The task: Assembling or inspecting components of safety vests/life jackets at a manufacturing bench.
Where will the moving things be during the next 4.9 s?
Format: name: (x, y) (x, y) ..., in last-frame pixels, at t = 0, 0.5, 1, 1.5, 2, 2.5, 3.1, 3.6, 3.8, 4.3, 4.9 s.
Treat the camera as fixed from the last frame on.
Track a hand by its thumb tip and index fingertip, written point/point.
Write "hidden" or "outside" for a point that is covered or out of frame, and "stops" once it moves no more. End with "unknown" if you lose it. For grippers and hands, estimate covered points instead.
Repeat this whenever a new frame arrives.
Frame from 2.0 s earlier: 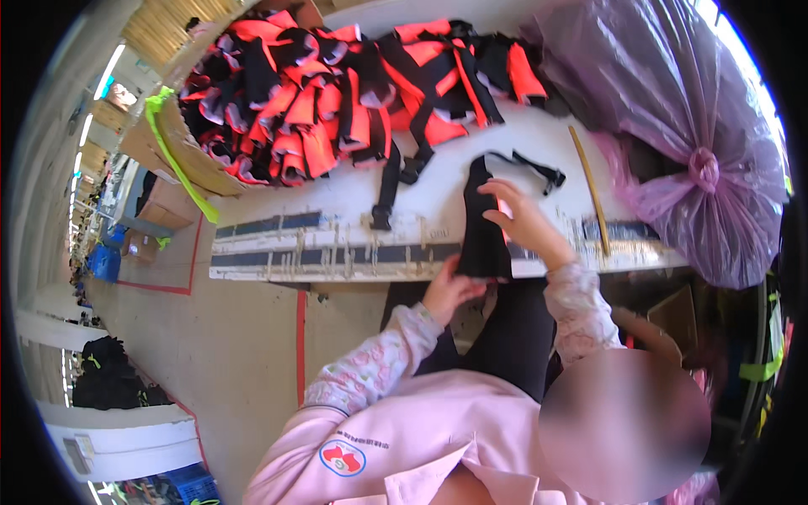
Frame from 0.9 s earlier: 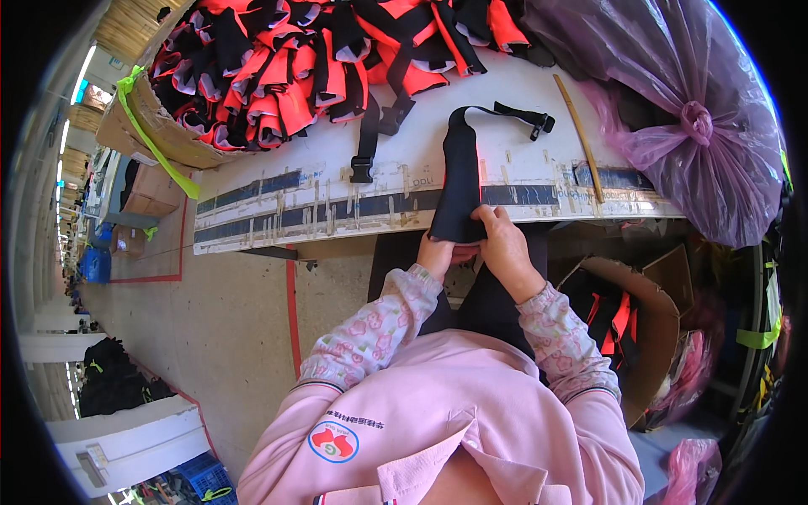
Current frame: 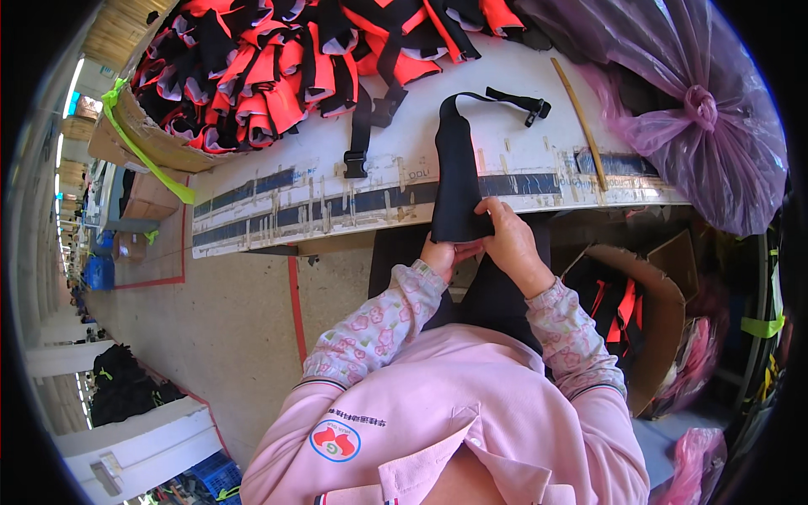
black and orange fabric sleeve with buckle strap: (457, 177) (455, 156) (441, 158) (429, 177) (448, 164) (457, 151) (464, 172) (468, 173) (468, 175) (470, 178) (465, 183)
wooden stick: (582, 122) (582, 122) (582, 122) (582, 122) (582, 122) (582, 122) (578, 116) (565, 248) (522, 296) (535, 293) (488, 254)
left hand: (459, 219)/(471, 219) (453, 226)/(457, 219) (438, 215)/(442, 214) (437, 162)/(437, 165) (429, 140)/(430, 142) (457, 218)/(469, 217) (469, 218)/(485, 222) (477, 224)/(494, 223) (476, 218)/(491, 223) (479, 221)/(494, 226) (485, 238)/(493, 245)
right hand: (493, 238)/(487, 214) (419, 200)/(438, 147) (429, 208)/(443, 163) unknown

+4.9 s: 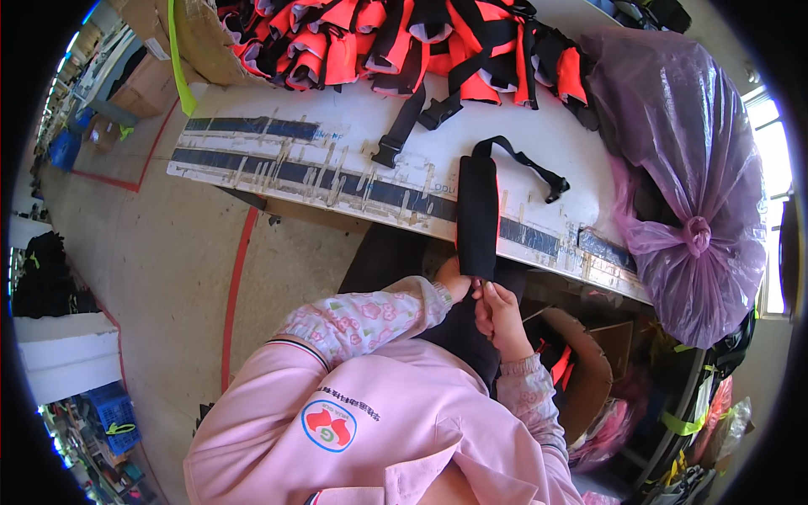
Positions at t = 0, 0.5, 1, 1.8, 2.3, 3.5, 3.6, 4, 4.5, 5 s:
black and orange fabric sleeve with buckle strap: (477, 212) (485, 208) (485, 206) (482, 198) (481, 202) (496, 201) (491, 194) (500, 204) (492, 211) (484, 212)
wooden stick: (481, 285) (496, 297) (481, 272) (598, 173) stops
left hand: (476, 268)/(480, 277) (480, 258)/(486, 268) (474, 254)/(474, 264) (470, 245)/(473, 253) (469, 254)/(473, 257) (487, 241)/(500, 243) (481, 232)/(496, 236) (483, 235)/(501, 241) (476, 266)/(486, 258) (468, 267)/(475, 253)
right hand: (492, 285)/(480, 299) (495, 335)/(481, 345) (484, 278)/(470, 287) (630, 218)/(631, 215) (645, 212)/(647, 209) (520, 264)/(532, 243) (531, 293)/(553, 257) (501, 301)/(503, 271) (471, 281)/(476, 283) (466, 253)/(468, 234)

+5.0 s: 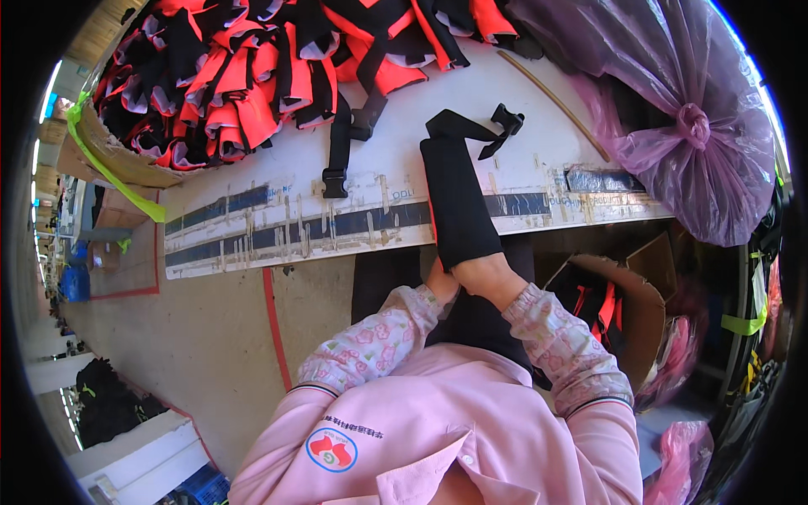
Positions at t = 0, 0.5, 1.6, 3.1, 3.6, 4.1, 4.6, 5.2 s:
black and orange fabric sleeve with buckle strap: (456, 198) (435, 191) (438, 208) (496, 176) hidden hidden hidden hidden
black and orange fabric sleeve with buckle strap: (374, 57) (374, 57) (374, 57) (457, 185) (481, 189) (462, 198) (461, 199) (453, 205)
left hand: (465, 257)/(468, 240) (448, 245)/(451, 235) (444, 253)/(446, 259) (448, 158)/(468, 154) (455, 237)/(448, 212) (458, 252)/(458, 238) (446, 238)/(460, 246) (450, 243)/(461, 244)
right hand: (450, 250)/(445, 229) (454, 273)/(442, 254) (413, 193)/(419, 153) (508, 201)/(511, 152) (479, 173)/(502, 148) (480, 255)/(477, 206) (483, 253)/(479, 216) (480, 258)/(473, 221)

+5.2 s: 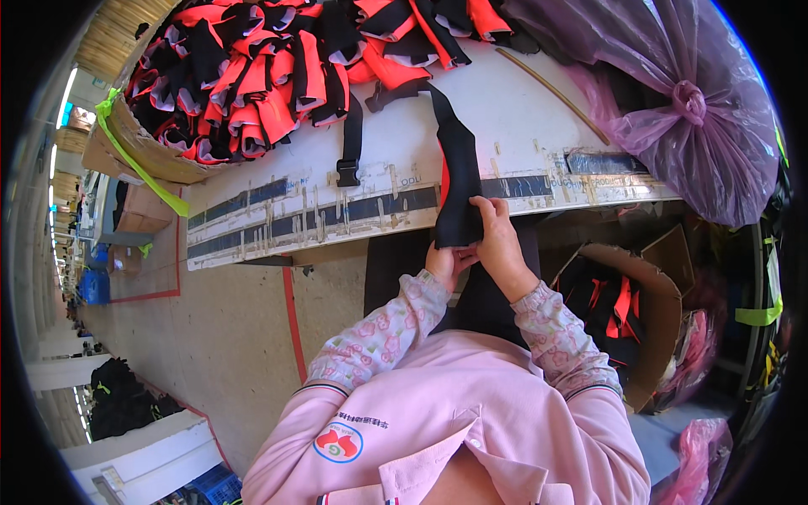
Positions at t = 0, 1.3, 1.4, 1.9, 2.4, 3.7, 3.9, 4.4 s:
black and orange fabric sleeve with buckle strap: (458, 187) (457, 190) (458, 191) (464, 184) (462, 185) (472, 185) (469, 182) (415, 142)
wooden stick: (555, 92) (555, 92) (555, 92) (560, 100) (522, 305) (506, 263) (488, 250) (509, 254)
left hand: (458, 227)/(470, 228) (464, 231)/(471, 225) (463, 229)/(472, 223) (469, 229)/(482, 226) (471, 228)/(484, 226) (482, 228)/(491, 229) (482, 229)/(489, 233) (439, 196)/(452, 196)
right hand: (488, 239)/(478, 202) (430, 183)/(443, 145) (457, 167)/(458, 136) (602, 148)/(601, 144) (575, 359)/(572, 368) (513, 298)/(503, 311) (489, 261)/(481, 274) (547, 307)/(547, 311)

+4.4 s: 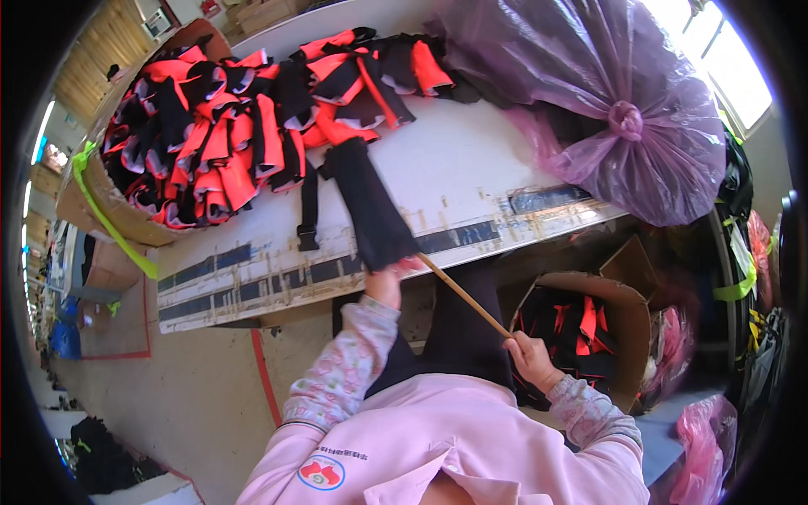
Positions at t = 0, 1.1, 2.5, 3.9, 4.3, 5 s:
black and orange fabric sleeve with buckle strap: (369, 205) (400, 223) (406, 214) (426, 239) (418, 230) (410, 233)
wooden stick: (467, 298) (509, 165) stops
gray foam pad: hidden (533, 117) (423, 283) hidden hidden hidden
left hand: (395, 253)/(407, 251) (411, 266)/(425, 271) (418, 258)/(442, 251) (445, 291)/(438, 272) (447, 284)/(444, 269) (423, 284)/(430, 288)
right hand: (509, 341)/(511, 344) (553, 145)/(552, 132) (459, 303)/(438, 277) (439, 299)/(434, 295) (429, 292)/(428, 293) (410, 297)/(417, 307)

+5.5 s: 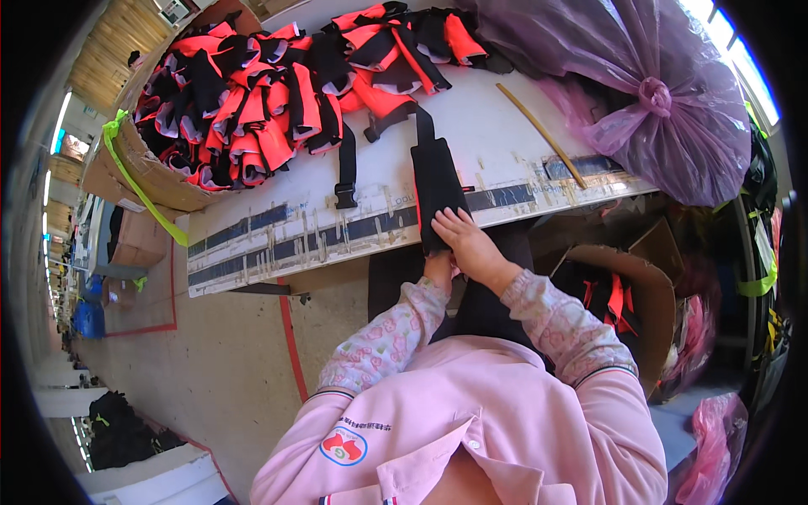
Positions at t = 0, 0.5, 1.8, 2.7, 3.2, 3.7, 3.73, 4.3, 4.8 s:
black and orange fabric sleeve with buckle strap: (438, 189) (441, 185) (630, 312) hidden hidden hidden hidden hidden hidden
black and orange fabric sleeve with buckle strap: (347, 150) (347, 150) (346, 155) (429, 166) (436, 194) (445, 190) stops
left hand: (451, 241)/(458, 241) (433, 235)/(444, 239) (355, 191)/(332, 184) (414, 196)/(425, 162) (438, 201)/(434, 194) (453, 252)/(441, 210) (453, 253)/(440, 211) (423, 233)/(419, 225) (446, 236)/(454, 239)
right hand: (458, 249)/(438, 221) (439, 261)/(439, 226) (642, 313)/(634, 295) (540, 246)/(534, 226) (493, 192)/(493, 148) (468, 252)/(458, 214) (468, 253)/(457, 214) (484, 233)/(477, 204) (473, 242)/(472, 209)

